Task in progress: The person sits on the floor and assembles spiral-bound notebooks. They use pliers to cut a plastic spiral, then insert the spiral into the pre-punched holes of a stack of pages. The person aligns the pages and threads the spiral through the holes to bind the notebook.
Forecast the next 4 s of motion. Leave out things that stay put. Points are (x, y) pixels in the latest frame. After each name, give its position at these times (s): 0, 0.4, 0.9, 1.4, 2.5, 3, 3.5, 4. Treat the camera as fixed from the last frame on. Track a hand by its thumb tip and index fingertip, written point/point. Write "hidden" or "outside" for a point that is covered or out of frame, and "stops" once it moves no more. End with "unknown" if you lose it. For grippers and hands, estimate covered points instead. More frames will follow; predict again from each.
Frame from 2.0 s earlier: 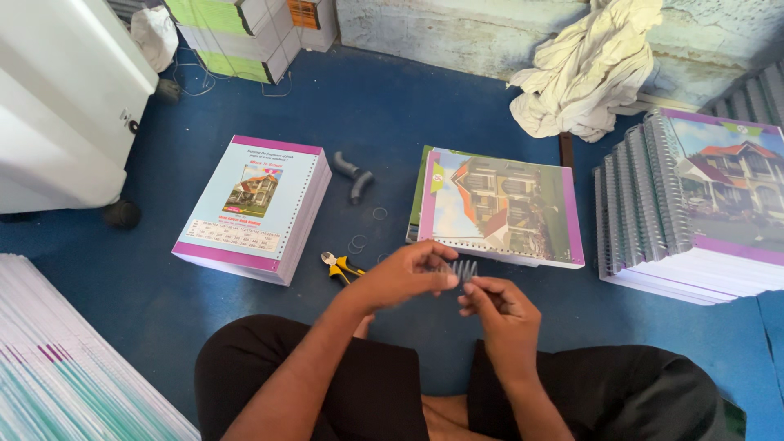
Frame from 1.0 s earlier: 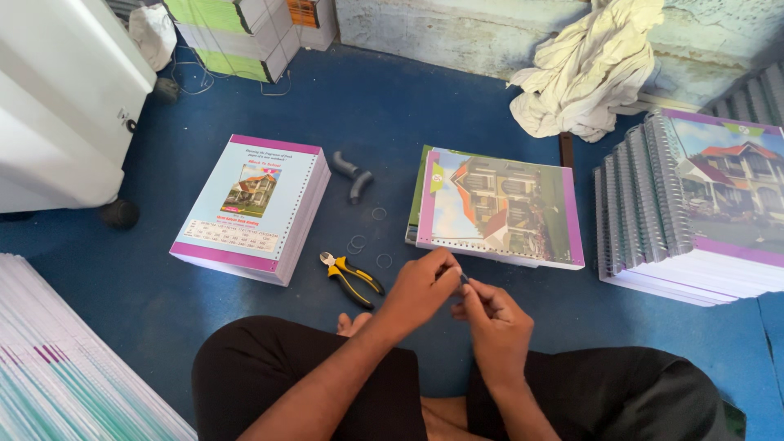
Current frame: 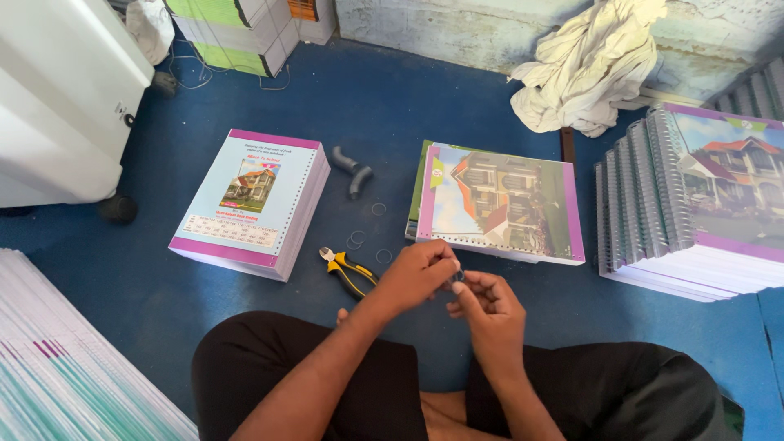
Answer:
grey plastic spiral coil: (457, 278) (441, 277) (409, 259) (398, 245) (375, 265) (377, 272) stops
left hand: (456, 261)/(454, 272) (461, 255)/(446, 267) (404, 256)/(404, 254) (398, 235)/(396, 248) (412, 228)/(411, 244) (418, 226)/(421, 242) stops
right hand: (459, 289)/(463, 276) (447, 294)/(446, 286) (421, 271)/(416, 269) (418, 253)/(412, 246) (422, 244)/(411, 250) (423, 244)/(415, 247) (421, 244)/(411, 247) (427, 240)/(413, 249)

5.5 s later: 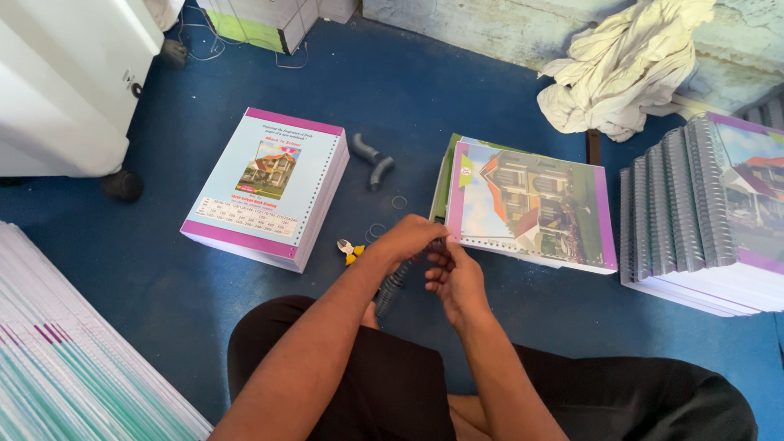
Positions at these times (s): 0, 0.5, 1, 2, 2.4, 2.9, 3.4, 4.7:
grey plastic spiral coil: (399, 272) (400, 273) (404, 268) (401, 256) (387, 265) (401, 254) (390, 262) (428, 238)
left hand: (447, 228)/(448, 242) (446, 225)/(447, 242) (445, 243)/(439, 235) (441, 231)/(431, 236) (435, 242)/(431, 244) (435, 230)/(430, 239) (441, 245)/(437, 231) (442, 253)/(434, 238)

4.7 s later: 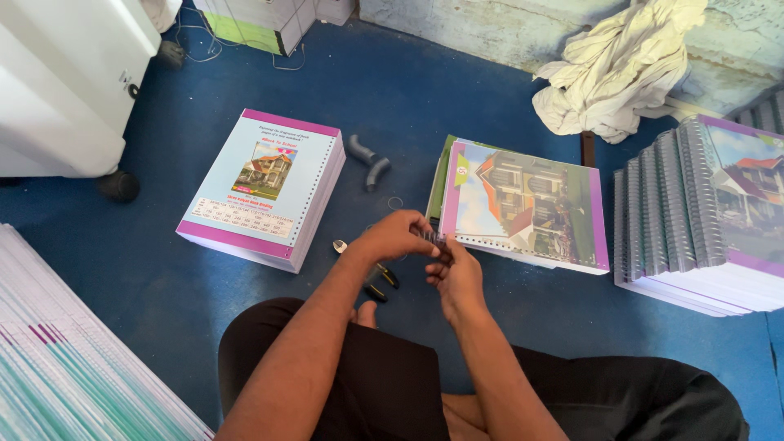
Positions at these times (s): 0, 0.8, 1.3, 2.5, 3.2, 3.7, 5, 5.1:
left hand: (436, 253)/(429, 238) (437, 228)/(419, 251) (431, 243)/(421, 219) (433, 242)/(424, 218) (436, 242)/(427, 225) (432, 238)/(426, 226) (429, 227)/(424, 227) (429, 226)/(423, 229)
right hand: (450, 234)/(434, 246) (446, 241)/(446, 232) (450, 230)/(439, 240) (452, 226)/(438, 243) (457, 230)/(438, 242) (458, 229)/(436, 244) (442, 237)/(437, 234) (440, 241)/(441, 233)

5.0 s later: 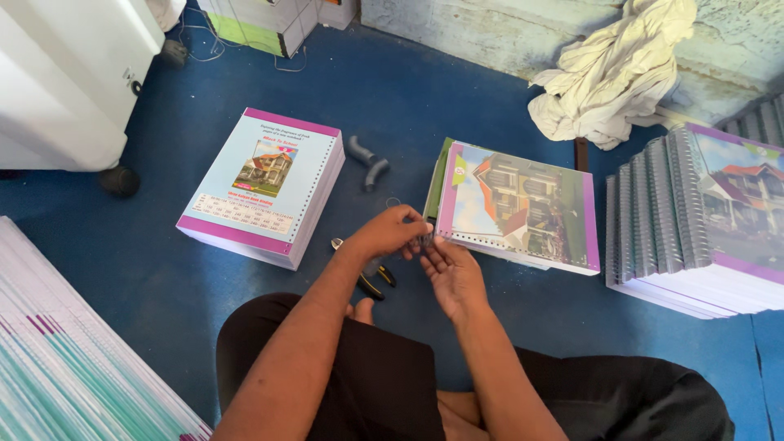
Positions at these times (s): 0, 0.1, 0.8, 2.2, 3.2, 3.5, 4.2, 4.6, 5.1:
left hand: (430, 226)/(425, 227) (430, 225)/(424, 229) (429, 240)/(426, 218) (425, 225)/(423, 226) (428, 239)/(425, 219) (427, 225)/(424, 225) (428, 255)/(427, 213) (428, 231)/(424, 218) (431, 247)/(425, 215)
right hand: (442, 236)/(438, 233) (440, 240)/(441, 232) (448, 229)/(436, 244) (449, 231)/(436, 238) (461, 227)/(437, 243) (448, 233)/(440, 234) stops

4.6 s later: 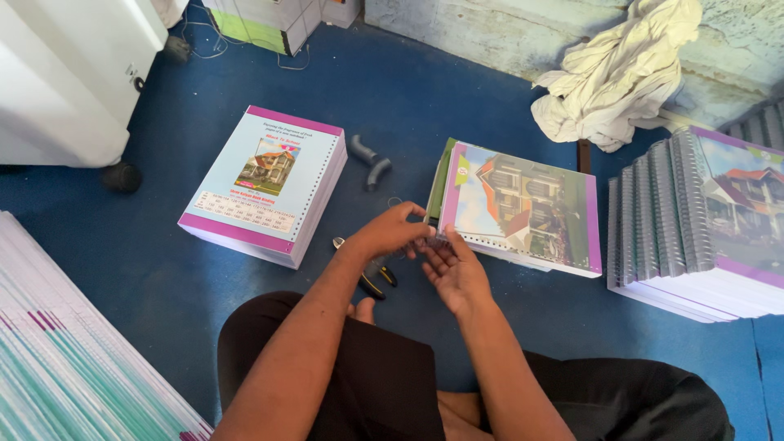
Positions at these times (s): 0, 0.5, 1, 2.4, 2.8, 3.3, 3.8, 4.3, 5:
left hand: (431, 231)/(426, 218) (433, 247)/(427, 215) (433, 237)/(425, 215) (433, 238)/(429, 219) (431, 244)/(427, 214) (422, 224)/(423, 226) (428, 249)/(430, 215) (428, 225)/(425, 233) (430, 226)/(426, 225)
right hand: (452, 229)/(439, 235) (449, 231)/(446, 235) (452, 231)/(443, 237) (466, 230)/(448, 240) (471, 229)/(444, 244) (462, 234)/(449, 234) (466, 229)/(443, 240) (470, 233)/(449, 234) (456, 238)/(454, 230)

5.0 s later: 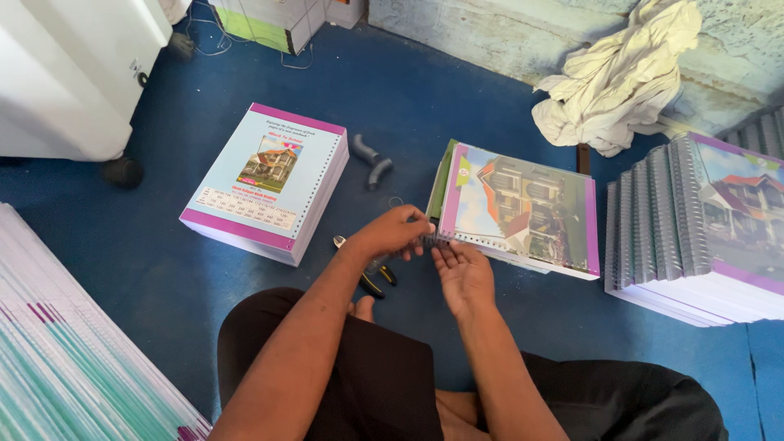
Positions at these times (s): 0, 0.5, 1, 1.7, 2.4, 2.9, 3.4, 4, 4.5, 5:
grey plastic spiral coil: (430, 241) (435, 237) (430, 241) (437, 237) (435, 235) (444, 241) (444, 237) (444, 237) (444, 238) (451, 238)
left hand: (432, 227)/(428, 226) (431, 253)/(431, 216) (431, 228)/(428, 228) (434, 241)/(429, 216) (431, 252)/(429, 212) (436, 236)/(434, 221) (437, 233)/(428, 223) (432, 233)/(425, 217) (428, 252)/(427, 212) (432, 231)/(428, 215)
right hand: (458, 239)/(456, 232) (458, 233)/(451, 237) (452, 239)/(452, 234) (460, 230)/(445, 247) (458, 233)/(449, 239) (464, 227)/(448, 246) (460, 234)/(449, 241) (469, 234)/(450, 240) (467, 238)/(451, 240) (473, 231)/(449, 242)

